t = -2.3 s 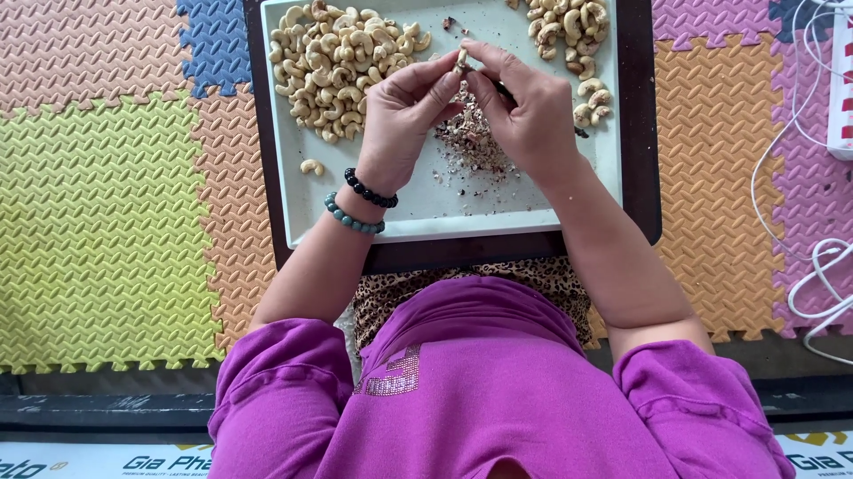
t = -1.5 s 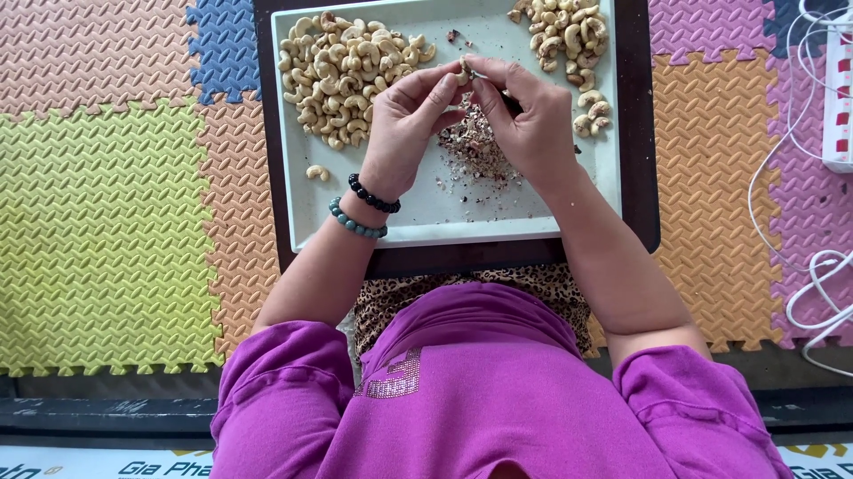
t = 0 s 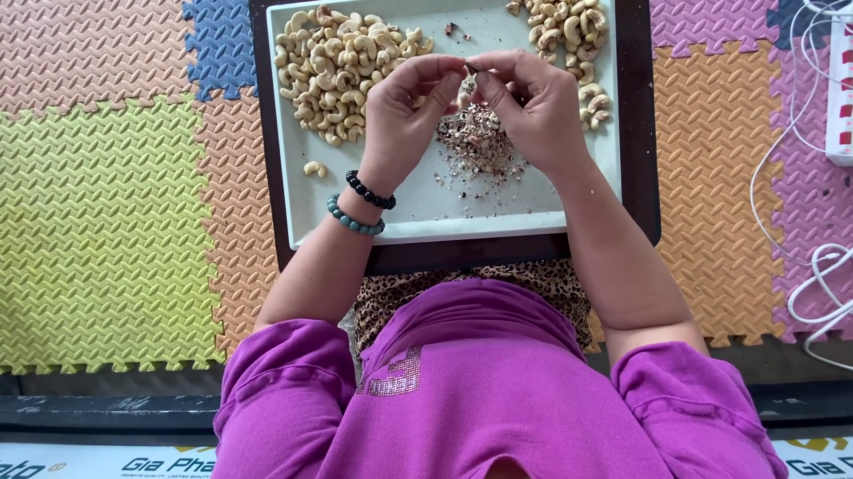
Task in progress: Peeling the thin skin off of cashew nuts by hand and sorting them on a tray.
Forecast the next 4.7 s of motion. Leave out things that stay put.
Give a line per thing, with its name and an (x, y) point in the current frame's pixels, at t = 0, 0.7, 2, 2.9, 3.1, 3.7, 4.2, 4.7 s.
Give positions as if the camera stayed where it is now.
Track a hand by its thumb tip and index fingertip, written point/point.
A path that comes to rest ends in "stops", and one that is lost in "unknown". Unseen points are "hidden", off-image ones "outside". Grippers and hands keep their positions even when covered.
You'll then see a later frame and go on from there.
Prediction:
small black-handled peeling knife: (517, 96) hidden (533, 78) (512, 106) (515, 105) (522, 102) (515, 106) (520, 99)
cashew nut: (468, 77) (465, 117) hidden hidden hidden hidden hidden hidden
cashew nut: hidden hidden (473, 83) (458, 74) (460, 73) (467, 77) (464, 77) (456, 70)
left hand: (458, 88)/(459, 61) (458, 106)/(457, 101) (465, 99)/(465, 85) (450, 92)/(450, 66) (451, 94)/(451, 73) (459, 97)/(458, 80) (458, 97)/(456, 82) (447, 84)/(455, 57)

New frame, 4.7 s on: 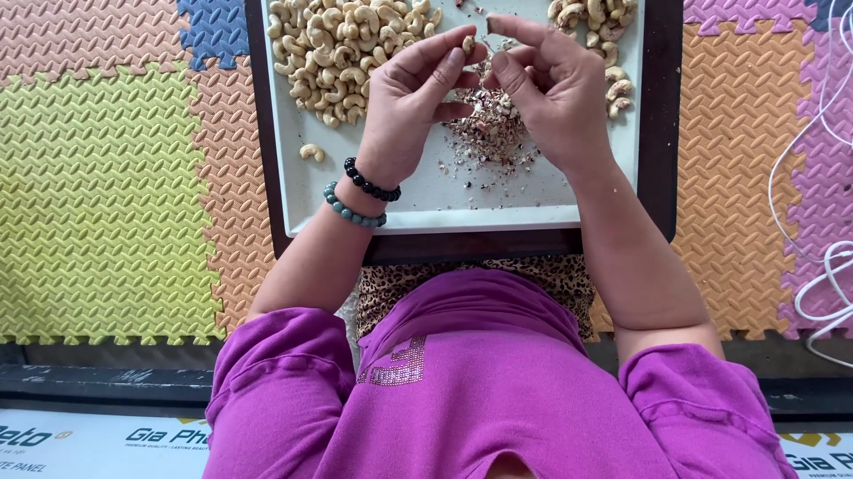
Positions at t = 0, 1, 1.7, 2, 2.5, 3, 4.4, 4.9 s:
left hand: (457, 61)/(466, 30) (461, 66)/(471, 44) (461, 64)/(470, 47) (455, 57)/(462, 48) (464, 68)/(465, 42) (467, 71)/(465, 44) (457, 62)/(470, 41) (465, 72)/(476, 54)
right hand: (493, 64)/(495, 22) (478, 63)/(475, 42) (482, 70)/(476, 42) (477, 76)/(475, 44) (477, 71)/(473, 39) (475, 75)/(476, 43) (481, 74)/(480, 33) (485, 70)/(485, 46)

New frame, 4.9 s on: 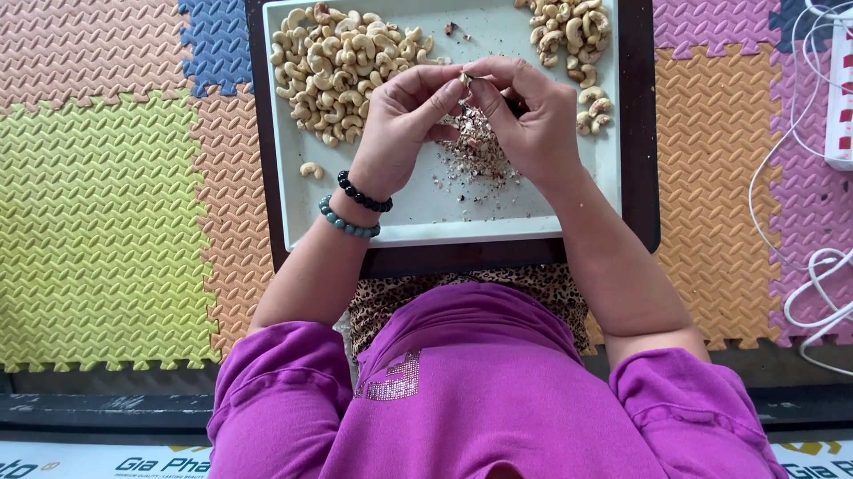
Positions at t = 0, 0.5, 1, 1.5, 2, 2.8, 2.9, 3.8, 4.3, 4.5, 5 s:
small black-handled peeling knife: (516, 104) (570, 77) (615, 53) (533, 74) (516, 101) (516, 99) (514, 101) (527, 105) (525, 106) (525, 105) (518, 101)
cashew nut: hidden hidden hidden (467, 74) (464, 62) (458, 65) (457, 64) (462, 67) (461, 69) (459, 71) (452, 64)
left hand: (452, 92)/(462, 76) (393, 50)/(392, 34) (443, 79)/(448, 61) (459, 90)/(464, 68) (449, 81)/(454, 51) (455, 86)/(453, 53) (454, 86)/(454, 55) (453, 92)/(455, 65) (456, 91)/(456, 64) (456, 89)/(456, 66) (446, 81)/(447, 50)
right hand: (471, 90)/(470, 69) outside (570, 32)/(589, 0) (485, 73)/(508, 1) (472, 86)/(470, 42) (473, 85)/(473, 45) (471, 89)/(468, 46) (480, 73)/(472, 49) (479, 76)/(472, 50) (476, 78)/(469, 54) (476, 85)/(469, 60)

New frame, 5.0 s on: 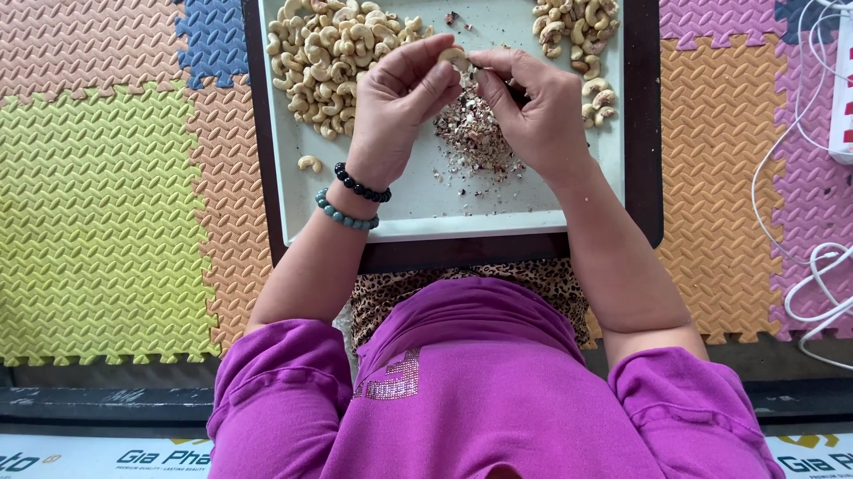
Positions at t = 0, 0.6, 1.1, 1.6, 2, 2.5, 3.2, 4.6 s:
cashew nut: (453, 57) (452, 60) (451, 74) (449, 79) (448, 81) (447, 66) (468, 58) (457, 57)
left hand: (447, 74)/(448, 42) (439, 65)/(449, 46) (441, 64)/(453, 55) (440, 64)/(456, 60) (439, 61)/(458, 53) (430, 58)/(444, 60) (454, 83)/(455, 39) (441, 75)/(451, 39)
right hand: (478, 79)/(471, 53) (467, 89)/(464, 58) (467, 89)/(458, 68) (465, 88)/(457, 63) (469, 92)/(462, 61) (468, 92)/(464, 56) (478, 81)/(475, 42) (474, 84)/(474, 45)

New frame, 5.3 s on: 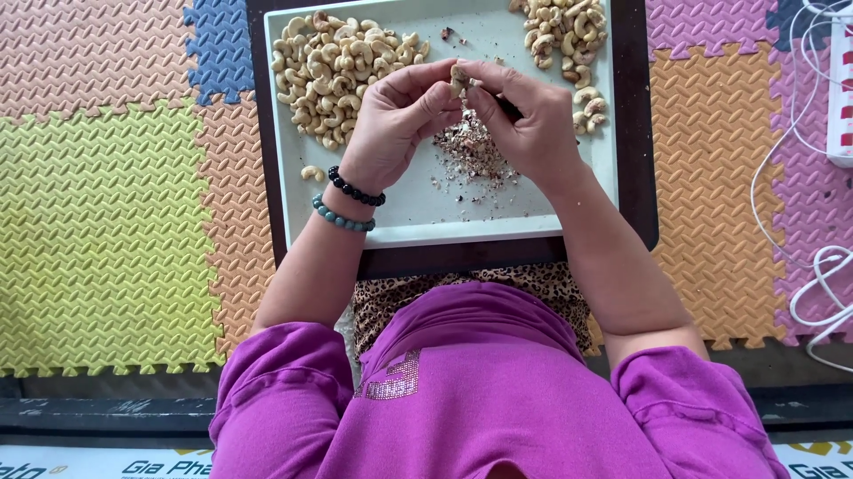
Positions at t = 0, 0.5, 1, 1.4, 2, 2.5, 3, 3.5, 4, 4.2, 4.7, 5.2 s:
small black-handled peeling knife: (510, 108) (518, 109) (512, 114) (515, 111) (524, 108) (512, 112) (514, 113) (513, 111) (525, 113) (522, 113) (512, 113) (533, 104)
left hand: (439, 90)/(449, 63) (454, 101)/(445, 53) (459, 107)/(453, 67) (460, 108)/(456, 71) (456, 108)/(451, 70) (458, 109)/(446, 70) (459, 112)/(445, 73) (460, 110)/(444, 60) (462, 110)/(447, 61) (459, 109)/(445, 61) (458, 111)/(444, 64) (455, 94)/(454, 62)
right hand: (468, 94)/(465, 61) (467, 100)/(466, 67) (462, 112)/(470, 74) (465, 111)/(472, 75) (469, 93)/(463, 67) (462, 112)/(468, 61) (464, 103)/(463, 65) (468, 105)/(469, 61) (471, 101)/(457, 78) (471, 96)/(457, 79) (461, 115)/(465, 67) (470, 87)/(459, 64)

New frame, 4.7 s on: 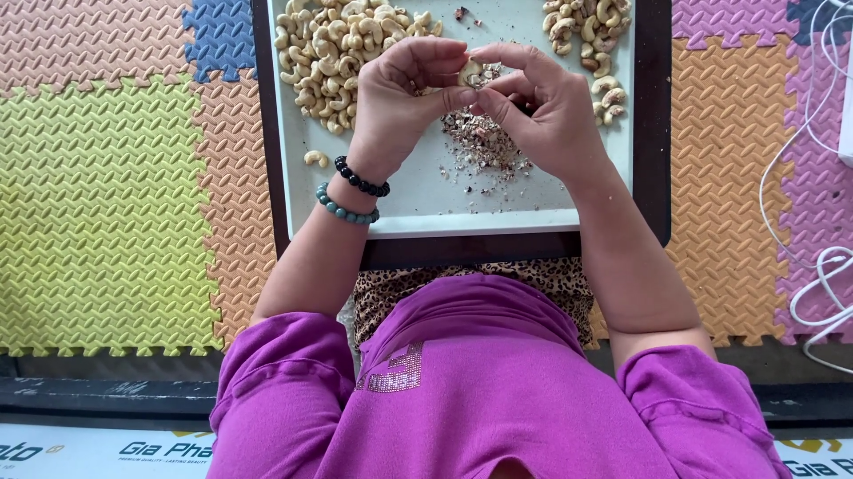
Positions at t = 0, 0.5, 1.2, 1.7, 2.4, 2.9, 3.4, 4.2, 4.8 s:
small black-handled peeling knife: (526, 104) (549, 95) (524, 96) (530, 95) (536, 91) (633, 52) (616, 65) (546, 68) (547, 73)
left hand: (470, 100)/(457, 49) (467, 82)/(468, 48) (460, 72)/(460, 67) (461, 75)/(462, 71) (433, 53)/(439, 69) (374, 35)/(376, 27) (463, 77)/(471, 59) (473, 83)/(475, 52) (471, 90)/(473, 69)
right hand: (473, 104)/(479, 53) (483, 74)/(474, 50) (479, 80)/(481, 48) (491, 75)/(483, 48) (505, 65)/(499, 40) (586, 31)/(591, 19) (553, 33)/outside (481, 76)/outside (487, 73)/outside

